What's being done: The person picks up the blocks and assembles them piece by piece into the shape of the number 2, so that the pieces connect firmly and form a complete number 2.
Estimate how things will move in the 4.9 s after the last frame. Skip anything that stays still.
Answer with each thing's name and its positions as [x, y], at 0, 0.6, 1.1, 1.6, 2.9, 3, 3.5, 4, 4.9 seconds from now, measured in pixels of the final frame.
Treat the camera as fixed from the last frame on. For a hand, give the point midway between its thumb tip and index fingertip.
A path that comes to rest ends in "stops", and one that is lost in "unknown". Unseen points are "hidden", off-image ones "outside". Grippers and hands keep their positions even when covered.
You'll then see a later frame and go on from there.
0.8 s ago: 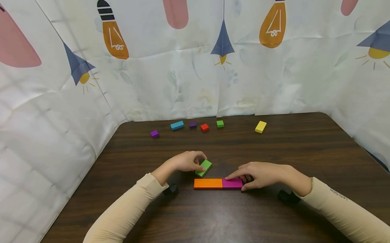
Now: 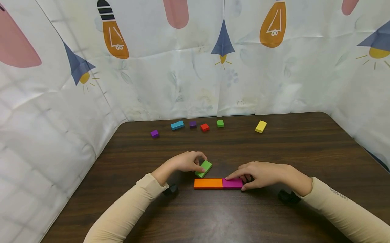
left hand: [200, 168] [200, 169] [200, 168] [196, 165] [192, 178] stops
right hand: [229, 188] [230, 188] [229, 188] [233, 181] [242, 132] [243, 129] [250, 119] [254, 123] [256, 127]

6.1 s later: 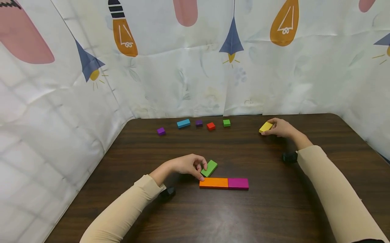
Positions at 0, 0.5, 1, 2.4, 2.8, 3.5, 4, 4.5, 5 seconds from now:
yellow rectangular block: [266, 128] [265, 129] [260, 132] [244, 142] [240, 146] [231, 155] [226, 157] [221, 155] [219, 154]
right hand: [262, 128] [261, 130] [257, 133] [239, 143] [235, 147] [226, 156] [221, 159] [216, 157] [214, 156]

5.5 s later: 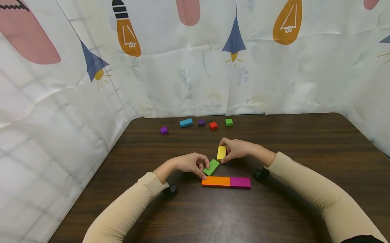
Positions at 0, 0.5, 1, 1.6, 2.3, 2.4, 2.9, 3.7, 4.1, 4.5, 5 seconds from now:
right hand: [215, 156] [216, 155] [217, 155] [218, 155] [216, 155] [216, 155] [217, 155] [218, 154] [218, 152] [221, 149] [224, 133]

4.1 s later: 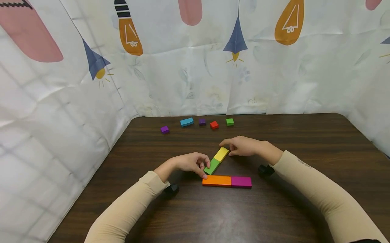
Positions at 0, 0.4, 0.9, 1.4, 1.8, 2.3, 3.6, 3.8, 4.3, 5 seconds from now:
right hand: [218, 152] [222, 148] [225, 133] [227, 125] [226, 122] [226, 121] [229, 122] [228, 123] [228, 126] [231, 130]

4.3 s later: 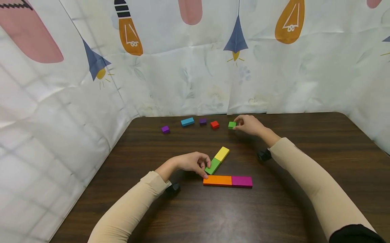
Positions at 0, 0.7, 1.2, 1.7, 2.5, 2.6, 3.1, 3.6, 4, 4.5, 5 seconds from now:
small green square block: [232, 125] [234, 128] [232, 133] [230, 137] [228, 142] stops
right hand: [229, 125] [231, 129] [229, 134] [227, 138] [225, 143] [225, 143] stops

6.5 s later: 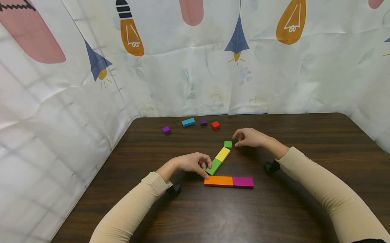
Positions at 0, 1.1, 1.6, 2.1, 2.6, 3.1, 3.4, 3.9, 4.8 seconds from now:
small red square block: [216, 125] [216, 125] [216, 125] [216, 125] [215, 126] [217, 125] [219, 126] [222, 128] [226, 132]
right hand: [229, 143] [224, 125] [218, 124] [213, 123] [212, 125] [214, 125] [216, 126] [219, 128] [224, 133]

